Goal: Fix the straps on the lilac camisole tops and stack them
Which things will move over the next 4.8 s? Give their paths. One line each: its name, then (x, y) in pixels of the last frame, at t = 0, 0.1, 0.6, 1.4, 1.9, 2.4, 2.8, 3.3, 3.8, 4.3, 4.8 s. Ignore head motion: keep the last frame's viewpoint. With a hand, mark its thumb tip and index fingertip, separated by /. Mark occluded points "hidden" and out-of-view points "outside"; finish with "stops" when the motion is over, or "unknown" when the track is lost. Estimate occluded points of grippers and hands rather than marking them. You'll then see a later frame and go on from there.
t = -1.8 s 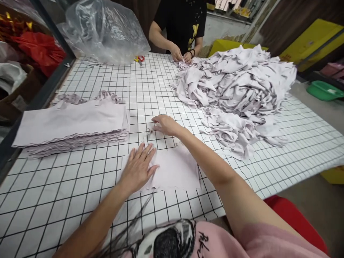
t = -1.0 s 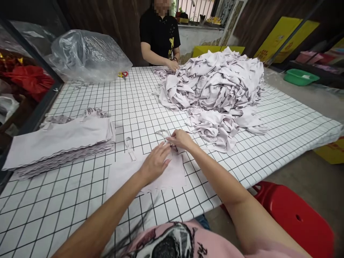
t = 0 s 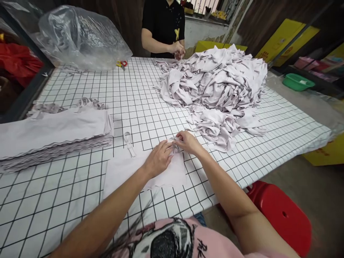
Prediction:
left hand: (172, 155)/(176, 149) (172, 155)/(175, 150) (171, 153)/(175, 149) (168, 148)/(171, 144) (166, 145)/(166, 149) (164, 150)/(164, 153) (162, 159)/(159, 158) (162, 158)/(161, 159) (163, 157)/(160, 160) (163, 157)/(159, 161) (163, 157)/(161, 159)
right hand: (175, 140)/(178, 137) (172, 140)/(176, 138) (176, 151)/(185, 152) (171, 140)/(172, 143) (171, 135)/(173, 135) (166, 148)/(167, 149) (163, 151)/(163, 153) (162, 154)/(163, 156) stops

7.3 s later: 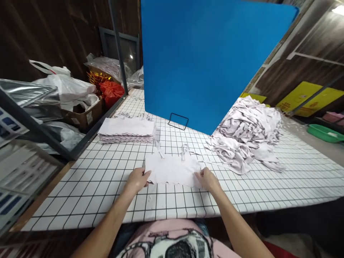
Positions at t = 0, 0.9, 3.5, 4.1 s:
lilac camisole top: (173, 170) (171, 174) (143, 125) (143, 125)
lilac camisole top: hidden hidden (194, 156) (171, 166)
right hand: (196, 173)/(201, 175) (197, 162)/(201, 168) (198, 159)/(196, 159) (185, 169)/(186, 170)

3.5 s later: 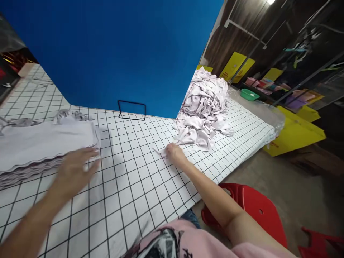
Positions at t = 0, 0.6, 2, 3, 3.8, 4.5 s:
lilac camisole top: (164, 152) (136, 181) (141, 183) (131, 183) (132, 189) (121, 164)
left hand: (99, 159)/(100, 155) (123, 167)/(121, 170) (129, 172)/(123, 174) (112, 163)/(128, 164) (140, 139)/(133, 147) unknown
right hand: (168, 154)/(166, 154) (155, 175)/(157, 175) (160, 163)/(161, 168) (140, 150)/(144, 153) (142, 146)/(138, 149) (194, 124)/(192, 128)

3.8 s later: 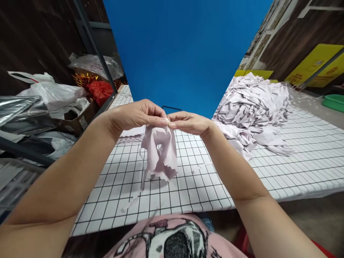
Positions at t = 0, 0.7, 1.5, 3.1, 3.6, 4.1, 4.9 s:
lilac camisole top: (161, 150) (158, 135) (161, 161) (169, 101) (167, 171) (172, 169) (167, 174)
left hand: (170, 123)/(166, 129) (109, 116)/(106, 119) (145, 170)/(137, 163) unknown
right hand: (170, 127)/(168, 130) (212, 121)/(212, 125) (181, 164)/(180, 160) (208, 99)/(211, 101) (198, 176)/(198, 174) (205, 171)/(202, 165) (177, 135)/(180, 137)

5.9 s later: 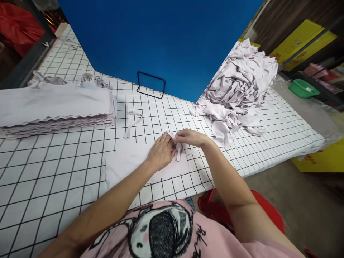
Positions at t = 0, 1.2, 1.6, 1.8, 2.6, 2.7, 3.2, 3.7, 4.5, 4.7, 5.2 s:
left hand: (176, 149)/(174, 140) (166, 141)/(167, 144) (167, 140)/(166, 143) (175, 143)/(173, 147) (166, 137)/(165, 140) (163, 137)/(163, 139) (160, 148)/(159, 149) stops
right hand: (174, 139)/(180, 144) (169, 137)/(165, 132) (170, 134)/(166, 134) (166, 121)/(164, 122) (163, 135)/(158, 138) (162, 134)/(161, 137) (163, 144)/(164, 144) (166, 141)/(167, 142) (161, 143)/(162, 145) (161, 143)/(163, 145) (163, 144)/(165, 146)

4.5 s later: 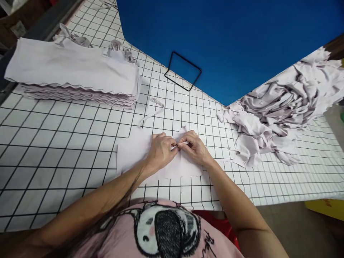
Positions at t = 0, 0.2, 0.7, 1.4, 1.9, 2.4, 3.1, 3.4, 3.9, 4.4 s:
lilac camisole top: (160, 156) (160, 155) (160, 155) (160, 156) (160, 158) (161, 155) (159, 162) (160, 162) (157, 160) (156, 162)
left hand: (177, 146)/(175, 150) (177, 147)/(175, 150) (178, 147)/(176, 150) (178, 147)/(177, 149) (180, 147)/(178, 149) (181, 146)/(182, 133) (165, 145)/(169, 134) (155, 146)/(163, 139) (152, 147)/(156, 143) (145, 143)/(144, 148)
right hand: (180, 144)/(180, 146) (180, 145)/(181, 147) (181, 146)/(182, 148) (181, 144)/(183, 148) (189, 117)/(189, 117) unknown

